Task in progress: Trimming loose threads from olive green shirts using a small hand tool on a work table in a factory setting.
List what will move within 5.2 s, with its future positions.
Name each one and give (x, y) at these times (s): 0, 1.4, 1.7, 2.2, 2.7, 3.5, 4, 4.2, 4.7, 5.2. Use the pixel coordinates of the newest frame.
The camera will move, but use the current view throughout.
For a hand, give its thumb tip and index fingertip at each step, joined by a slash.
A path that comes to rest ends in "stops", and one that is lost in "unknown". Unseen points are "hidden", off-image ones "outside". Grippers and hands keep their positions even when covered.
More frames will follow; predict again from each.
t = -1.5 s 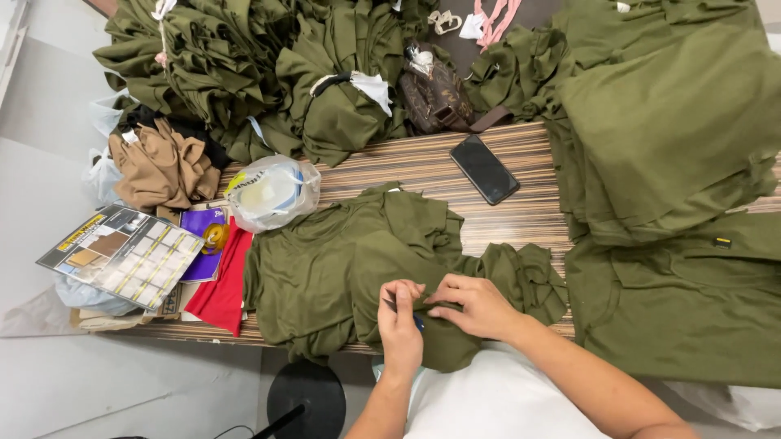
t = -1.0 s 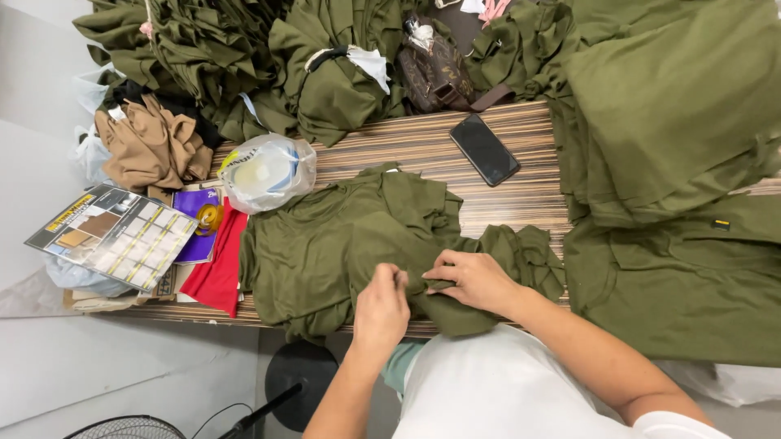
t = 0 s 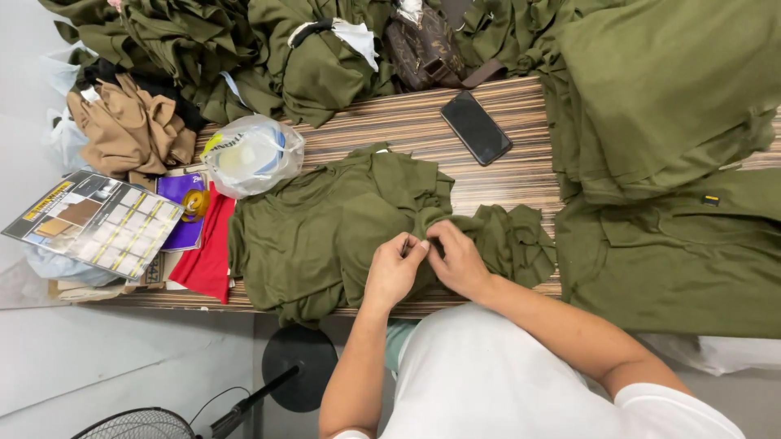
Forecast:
blue thread snips: (408, 248) (383, 255) (384, 254) (386, 255) (311, 251) (389, 257) (371, 244) (372, 241) (372, 234) (381, 243)
left hand: (425, 247)/(423, 256) (371, 219)/(380, 234) (371, 221)/(382, 236) (374, 223)/(388, 235) (302, 219)/(312, 225) (408, 254)/(411, 260) (381, 248)/(385, 253) (384, 243)/(387, 251) (381, 238)/(385, 241) (417, 242)/(406, 231)
right hand: (430, 244)/(429, 237) (432, 259)/(427, 251) (446, 256)/(438, 253) (426, 264)/(426, 265) (462, 256)/(462, 254) (447, 233)/(426, 216) (435, 260)/(428, 242) (431, 252)/(437, 235) (433, 256)/(431, 253) (453, 235)/(447, 233)

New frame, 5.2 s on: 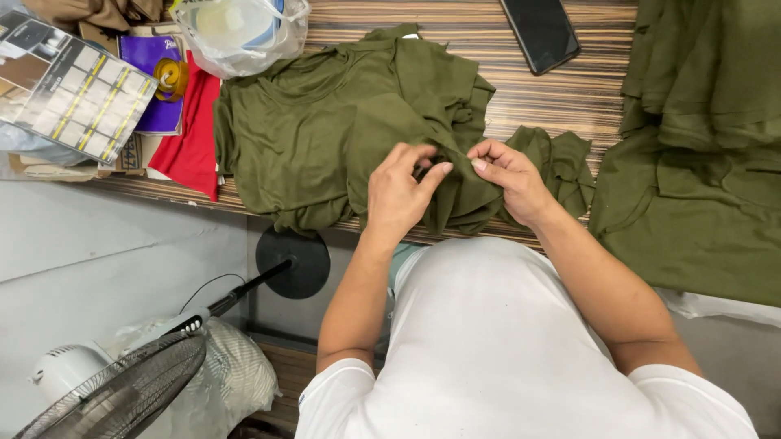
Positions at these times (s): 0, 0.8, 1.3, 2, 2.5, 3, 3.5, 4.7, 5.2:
olive green shirt: (378, 137) (388, 139) (387, 144) (400, 155) (397, 154) (394, 150) (392, 140) (393, 148) (386, 147)
blue thread snips: (399, 160) (414, 179) (440, 205) (439, 262) (432, 263) (433, 256) (415, 195) (357, 209) (356, 176)
left hand: (445, 165)/(433, 150) (418, 165)/(417, 176) (419, 146)/(425, 155) (428, 190)/(440, 215) (436, 205)/(435, 219) (450, 222)/(456, 219) (409, 188)/(428, 176) (339, 163)/(359, 175) (373, 148)/(390, 151)
right hand: (483, 160)/(475, 156) (462, 187)/(464, 185) (442, 184)/(446, 183) (459, 239)/(470, 240) (469, 248)/(471, 243) (480, 243)/(481, 242) (472, 204)/(474, 202) (455, 179)/(469, 176) (465, 157)/(454, 157)

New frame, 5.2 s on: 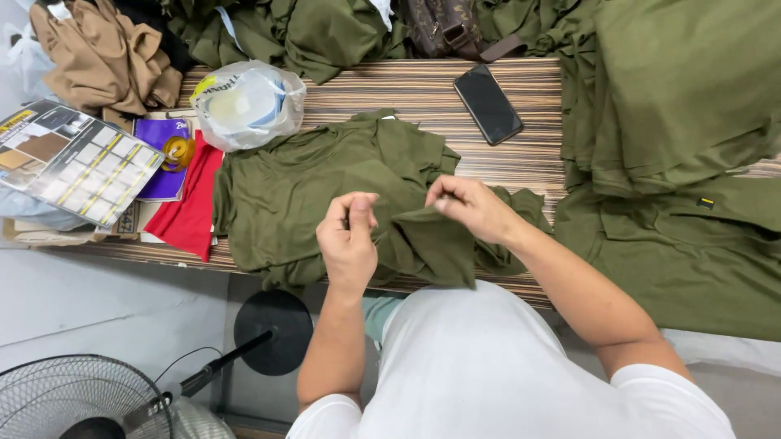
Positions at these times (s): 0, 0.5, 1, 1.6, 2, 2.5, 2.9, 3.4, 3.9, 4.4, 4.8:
olive green shirt: (372, 201) (370, 201) (372, 207) (363, 196) (365, 197) (370, 195) (370, 199) (367, 199) (355, 198) (365, 199) (362, 192)
blue thread snips: (348, 222) hidden hidden (380, 244) (388, 246) (378, 250) hidden hidden hidden hidden hidden
left hand: (362, 198)/(376, 200) (404, 231)/(399, 236) (382, 237)/(378, 242) (374, 209)/(373, 229) (385, 210)/(378, 224) (370, 211)/(363, 227) (426, 239)/(405, 247) (399, 240)/(376, 250) (407, 238)/(382, 248) (406, 235)/(382, 248) (391, 195)/(376, 211)
right hand: (439, 207)/(430, 207) (436, 229)/(446, 221) (448, 206)/(464, 196) (421, 222)/(416, 227) (438, 224)/(445, 226) (435, 226)/(443, 229) (463, 223)/(459, 223) (472, 184)/(462, 185) (433, 220)/(417, 206) (436, 229)/(437, 232) (440, 217)/(447, 223)

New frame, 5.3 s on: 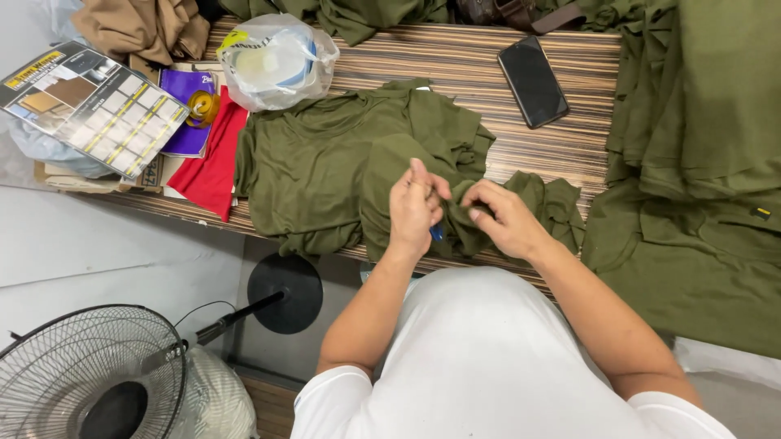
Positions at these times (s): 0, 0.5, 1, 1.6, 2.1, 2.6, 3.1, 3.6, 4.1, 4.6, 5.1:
olive green shirt: (381, 168) (378, 167) (379, 173) (392, 170) (401, 170) (396, 171) stops
blue thread snips: (431, 226) (412, 219) (426, 235) (412, 212) (396, 214) (360, 217) (376, 213) (390, 218) (404, 223) (419, 229) (412, 228)
left hand: (412, 155)/(431, 185) (396, 158)/(402, 192) (434, 163)/(439, 194) (378, 146)/(398, 180) (359, 159)/(378, 189) (310, 176)/(336, 198) (364, 165)/(382, 164) (445, 228)/(429, 228) (420, 211)/(406, 219) (397, 174)/(412, 192) (383, 184)/(400, 201)
right hand: (467, 211)/(469, 209) (476, 208)/(486, 211) (475, 192)/(479, 199) (486, 201)/(475, 190) (527, 172)/(508, 166) (528, 172)/(524, 163) (438, 183)/(430, 166) (463, 220)/(465, 215) (479, 226)/(480, 222) (494, 221)/(480, 218) (519, 201)/(505, 194)

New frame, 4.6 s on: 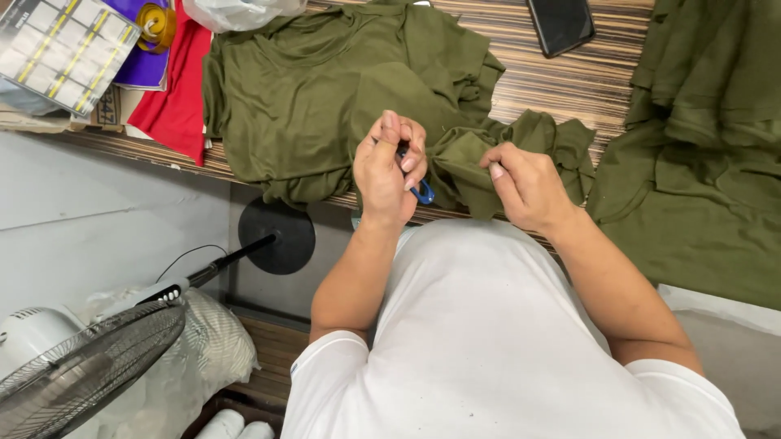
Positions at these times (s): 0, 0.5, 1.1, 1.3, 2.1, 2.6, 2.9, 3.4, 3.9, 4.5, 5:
olive green shirt: (378, 112) (384, 109) (400, 107) (382, 110) (389, 115) (384, 114) (382, 118) (377, 117) (382, 116) (395, 119) (403, 122)
blue thread snips: (414, 178) (405, 177) hidden hidden hidden hidden hidden hidden (396, 139) (359, 178) hidden
left hand: (389, 111)/(406, 134) (372, 124)/(392, 145) (407, 140)/(420, 151) (497, 150)/(493, 130) (455, 144)/(449, 148) (462, 150)/(462, 155) (469, 160)/(484, 167) (457, 162)/(470, 174) (419, 113)/(441, 131) (442, 192)/(426, 198) (403, 177)/(384, 200)
right hand: (498, 168)/(483, 164) (528, 144)/(514, 136) (552, 124)/(557, 110) (496, 142)/(504, 137) (527, 154)/(505, 140) (534, 156)/(527, 129) (468, 178)/(474, 169) (466, 189)/(459, 172) (478, 168)/(480, 168) (499, 191)/(517, 180) (548, 149)/(529, 129)

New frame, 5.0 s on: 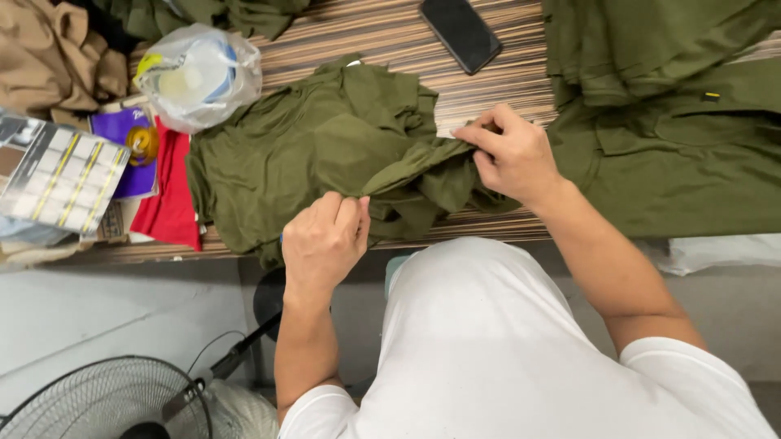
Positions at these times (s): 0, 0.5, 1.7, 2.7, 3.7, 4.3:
olive green shirt: (348, 159) (346, 165) (318, 158) (315, 152) (338, 149) (345, 144)
blue thread snips: hidden hidden hidden (366, 184) (341, 196) (329, 188)
left hand: (358, 202)/(348, 226) (330, 203)/(323, 221) (367, 194)/(358, 207) (371, 136)/(371, 162) (336, 134)/(334, 160) (325, 137)/(325, 166)
right hand: (483, 147)/(458, 135) (488, 167)/(476, 151) (422, 196)/(422, 197) (410, 190)/(415, 198) (413, 201)/(414, 190) (480, 191)/(482, 146)

